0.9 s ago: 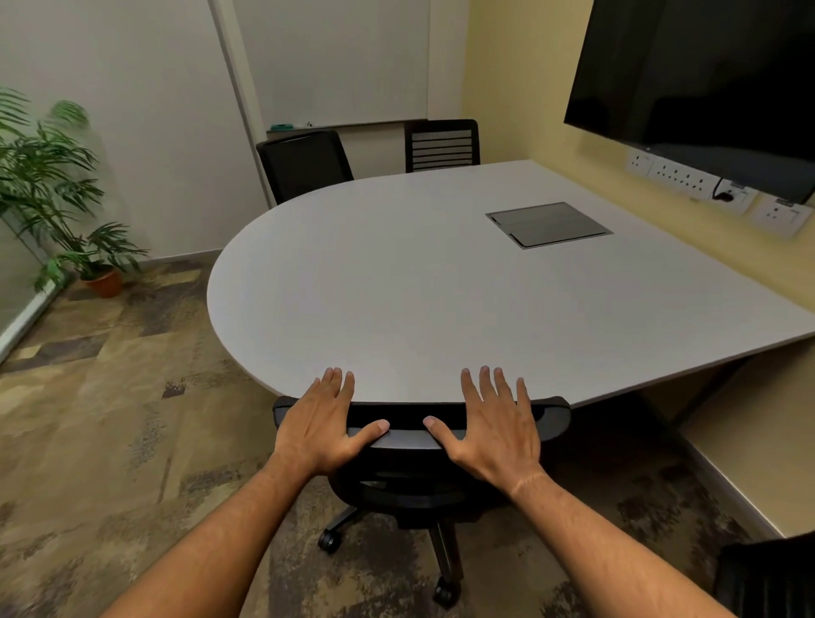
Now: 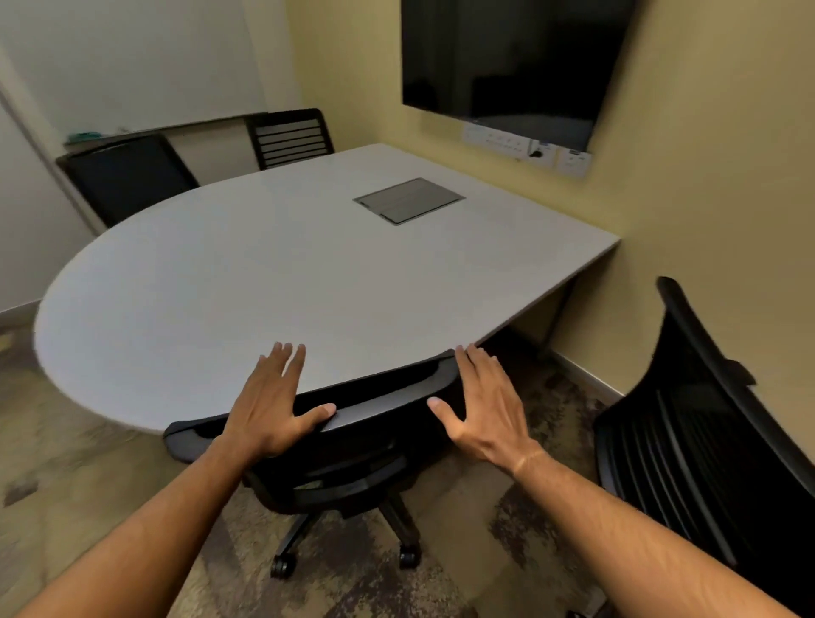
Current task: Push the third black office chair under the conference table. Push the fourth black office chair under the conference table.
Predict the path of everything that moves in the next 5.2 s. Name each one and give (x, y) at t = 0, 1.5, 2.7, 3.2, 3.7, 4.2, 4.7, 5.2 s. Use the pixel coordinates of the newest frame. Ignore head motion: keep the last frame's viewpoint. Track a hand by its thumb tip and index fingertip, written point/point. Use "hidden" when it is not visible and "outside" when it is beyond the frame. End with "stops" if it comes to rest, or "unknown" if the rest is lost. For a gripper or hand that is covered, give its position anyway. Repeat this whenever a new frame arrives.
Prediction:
black slatted office chair with perforated top rail: (700, 459) (748, 418) (770, 474) (791, 490) (741, 437) (709, 369) (685, 331) (718, 308)
left hand: (333, 403)/(302, 339) (721, 334)/(713, 318) (712, 376)/(665, 370) (719, 411)/(654, 407) (685, 377)/(631, 388) (653, 334)/(600, 315) (645, 309)/(596, 310) (683, 285)/(635, 308)
right hand: (431, 397)/(462, 345) (730, 385)/(796, 410) outside outside (803, 421)/outside (748, 348)/(758, 334) (711, 306)/(712, 291) (714, 277)/(702, 267)

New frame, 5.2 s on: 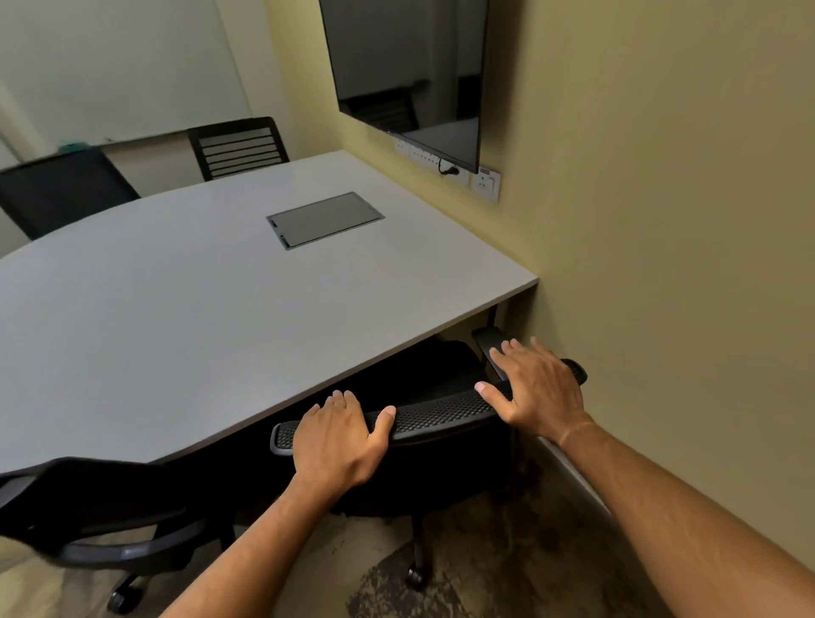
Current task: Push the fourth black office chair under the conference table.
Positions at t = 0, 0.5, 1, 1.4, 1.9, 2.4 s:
black slatted office chair with perforated top rail: (427, 446) (439, 401) (431, 362) (447, 338) (454, 331) (455, 334)
left hand: (389, 403)/(353, 418) (403, 360)/(357, 356) (412, 326)/(367, 320) (419, 306)/(370, 299) (415, 298)/(365, 291) (411, 302)/(362, 279)
right hand: (481, 385)/(503, 359) (480, 339)/(492, 315) (474, 299)/(484, 281) (473, 281)/(478, 264) (470, 274)/(469, 254) (463, 269)/(464, 238)

